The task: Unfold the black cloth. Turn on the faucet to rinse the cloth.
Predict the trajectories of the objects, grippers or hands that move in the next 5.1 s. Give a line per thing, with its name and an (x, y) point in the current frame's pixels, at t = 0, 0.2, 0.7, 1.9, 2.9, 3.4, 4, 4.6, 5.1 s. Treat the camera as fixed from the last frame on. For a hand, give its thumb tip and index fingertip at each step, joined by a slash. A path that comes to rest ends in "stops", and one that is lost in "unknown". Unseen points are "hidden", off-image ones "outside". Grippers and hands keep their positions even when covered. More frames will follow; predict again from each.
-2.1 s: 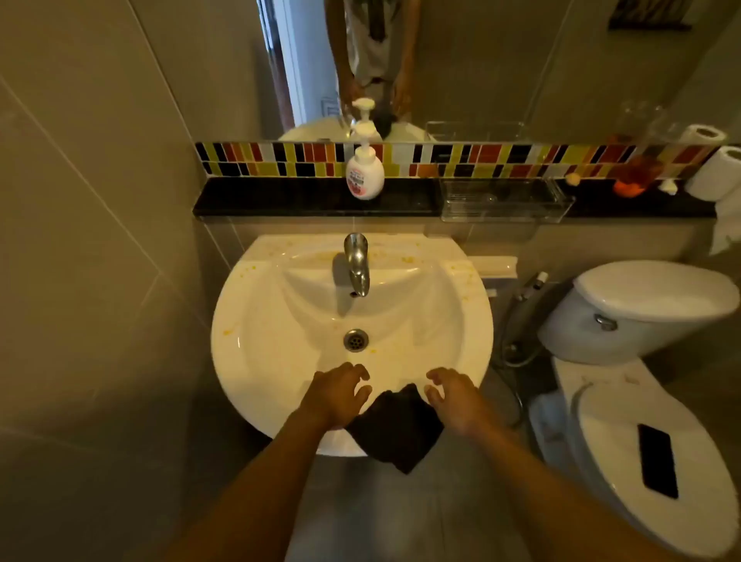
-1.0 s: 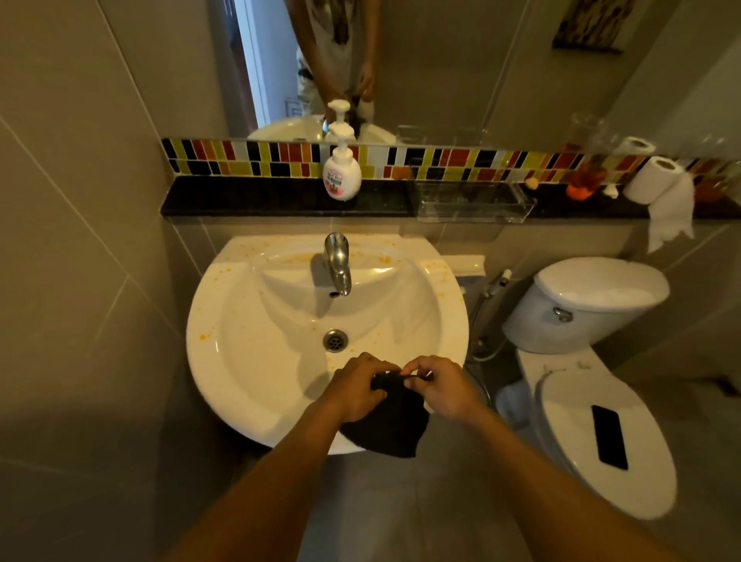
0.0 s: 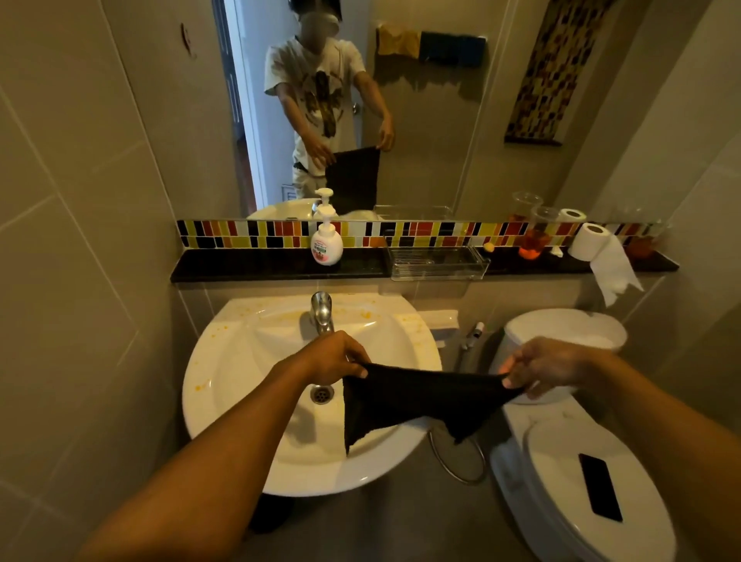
black cloth: (423, 397) (419, 432) (415, 423) (412, 391) (393, 315) (411, 359) (403, 342) (386, 307) (366, 304)
left hand: (363, 372)/(370, 366) (352, 406)/(359, 400) (372, 381)/(377, 378) (347, 319)/(336, 298) (333, 303)/(328, 297) stops
right hand: (510, 385)/(503, 380) (520, 444)/(510, 434) (512, 420)/(508, 418) (405, 402)/(437, 386) (383, 311)/(387, 297) (417, 360)/(426, 342) (406, 337)/(413, 321) (362, 315)/(355, 300) (333, 318)/(321, 305)

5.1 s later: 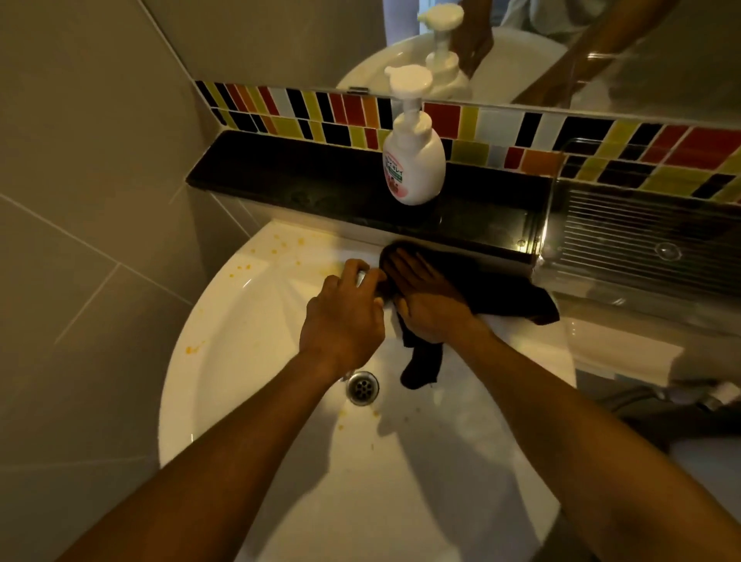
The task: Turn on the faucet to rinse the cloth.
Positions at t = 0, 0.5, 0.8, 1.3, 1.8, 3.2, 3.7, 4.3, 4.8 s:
black cloth: (463, 295) (477, 314) (449, 335) (441, 347) (438, 321) (424, 315) (480, 343) (474, 521) outside
left hand: (381, 296)/(380, 278) (382, 299)/(382, 278) (380, 300)/(380, 275) (380, 299)/(383, 279) (382, 297)/(383, 272) (379, 296)/(377, 278) (378, 297)/(376, 278) (430, 391)/(437, 331) (421, 551)/(432, 522)
right hand: (397, 300)/(389, 266) (418, 314)/(421, 287) (369, 325)/(390, 299) (372, 352)/(382, 329) (401, 305)/(403, 266) (395, 304)/(390, 272) (503, 337)/(518, 298) (495, 548)/(552, 523) outside/(556, 549)

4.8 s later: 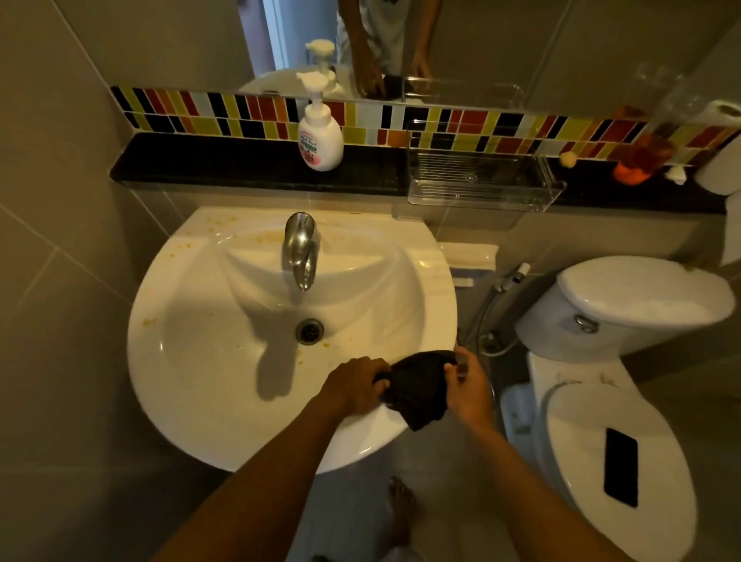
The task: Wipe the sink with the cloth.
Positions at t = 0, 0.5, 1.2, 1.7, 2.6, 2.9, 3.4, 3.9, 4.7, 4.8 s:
black cloth: (418, 387) (402, 394) (165, 490) (176, 424) (170, 388) (177, 297) (204, 250) (205, 249) (238, 262) (238, 263)
left hand: (385, 381)/(387, 371) (362, 396)/(357, 376) (67, 524)/(79, 490) (47, 444)/(56, 443) (110, 409)/(112, 404) (131, 352)/(120, 350) (140, 325)/(119, 327) stops
right hand: (449, 365)/(459, 350) (429, 337)/(424, 343) (229, 373)/(231, 388) (206, 332)/(199, 330) (113, 369)/(115, 335) (151, 261)/(155, 238) (211, 230)/(225, 208) (222, 239)/(235, 213) (249, 262)/(282, 234) (250, 266)/(282, 235)

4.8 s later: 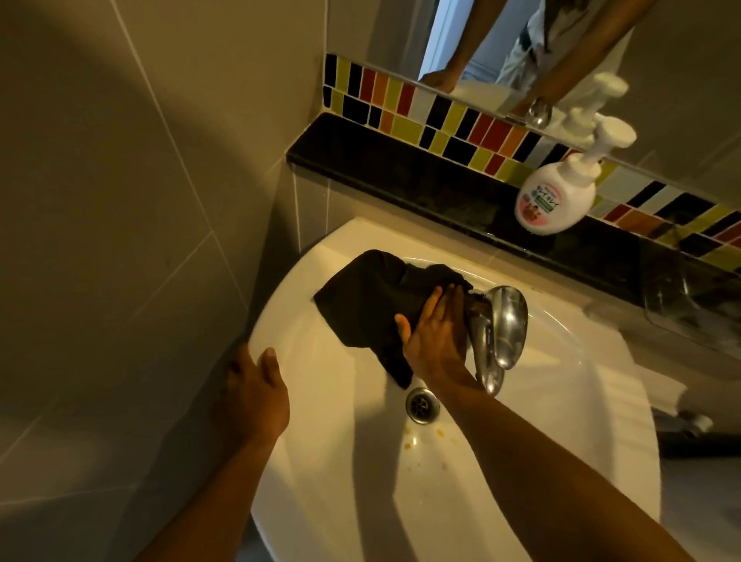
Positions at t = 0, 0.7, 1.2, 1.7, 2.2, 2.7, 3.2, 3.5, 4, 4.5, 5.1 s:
black cloth: (384, 305) (389, 300) (376, 287) (407, 328) (538, 380) (529, 289) (502, 286) (518, 311) (589, 406) (587, 531) outside
left hand: (270, 353)/(242, 346) (270, 346)/(240, 340) (267, 350)/(239, 342) (268, 349)/(240, 344) (270, 350)/(242, 347) (271, 351)/(243, 353) (272, 350)/(243, 353) (272, 351)/(245, 352) (267, 352)/(241, 351) (266, 356)/(236, 349) (180, 424)/(237, 408)
right hand: (400, 315)/(447, 290) (390, 259)/(407, 236) (363, 253)/(375, 227) (419, 329)/(435, 303) (557, 397)/(557, 348) (547, 259)/(557, 249) (489, 302)/(481, 269) (493, 308)/(480, 287) (584, 418)/(589, 393) (632, 543)/(631, 526) outside

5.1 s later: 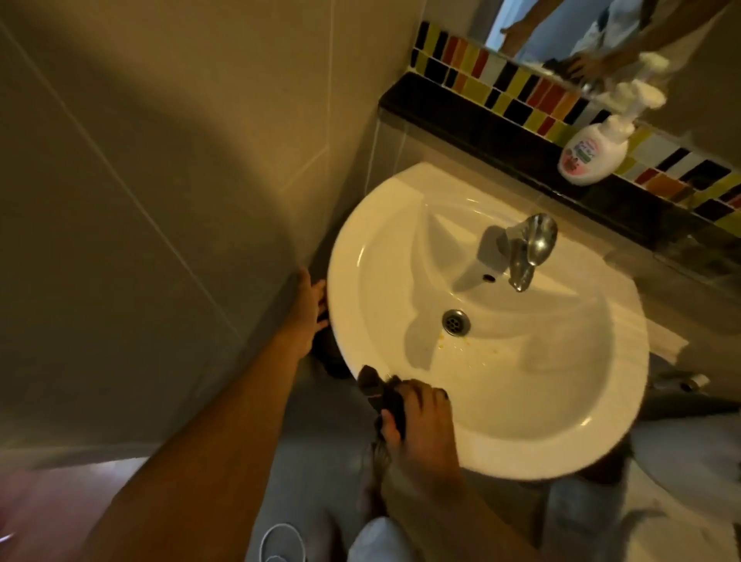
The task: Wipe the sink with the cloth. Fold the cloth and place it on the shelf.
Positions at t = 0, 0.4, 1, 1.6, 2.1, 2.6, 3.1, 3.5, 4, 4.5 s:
black cloth: (391, 400) (334, 243) (333, 245) (366, 235) (433, 154) outside outside (515, 82) (540, 91) (576, 165)
left hand: (302, 267)/(328, 278) (251, 277)/(284, 285) (281, 270)/(296, 285) (355, 181)/(364, 192) outside unknown
right hand: (385, 412)/(396, 390) (318, 246)/(319, 236) (340, 236)/(337, 227) (351, 198)/(347, 163) (551, 23)/(523, 21) outside outside outside outside outside

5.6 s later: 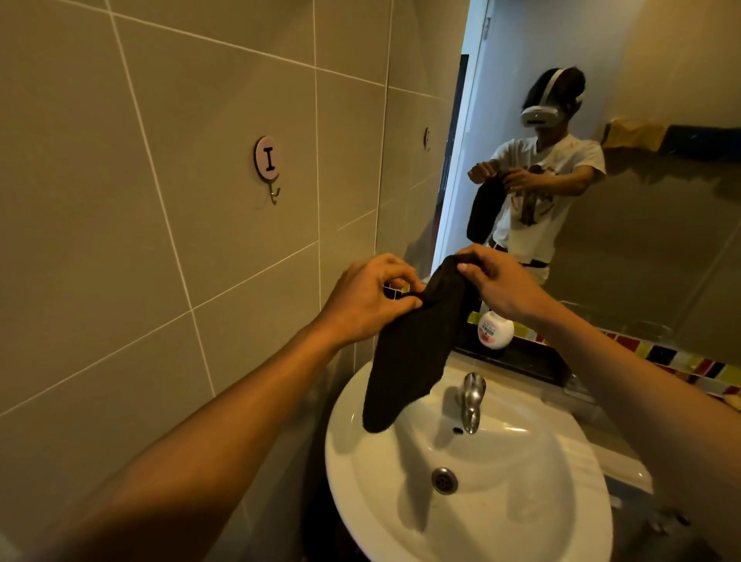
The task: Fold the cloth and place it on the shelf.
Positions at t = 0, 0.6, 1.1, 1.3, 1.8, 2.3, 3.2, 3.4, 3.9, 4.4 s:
black cloth: (419, 342) (460, 360) (463, 357) (463, 361) (464, 367) (440, 367) (577, 418) (606, 410) (672, 374) (662, 334)
left hand: (420, 299)/(423, 288) (427, 297)/(423, 291) (443, 329)/(442, 325) (431, 309)/(425, 297) (433, 299)/(422, 286) (435, 300)/(431, 285) (536, 396)/(537, 424) (589, 394)/(574, 401) (646, 324)/(632, 319) (647, 313)/(640, 310)
right hand: (457, 264)/(447, 261) (426, 262)/(418, 264) (469, 283)/(460, 283) (485, 297)/(476, 303) (484, 302)/(483, 295) (464, 381)/(465, 350) (591, 361)/(576, 339) (624, 355)/(609, 338) (704, 350)/(688, 350) (700, 331)/(691, 335)

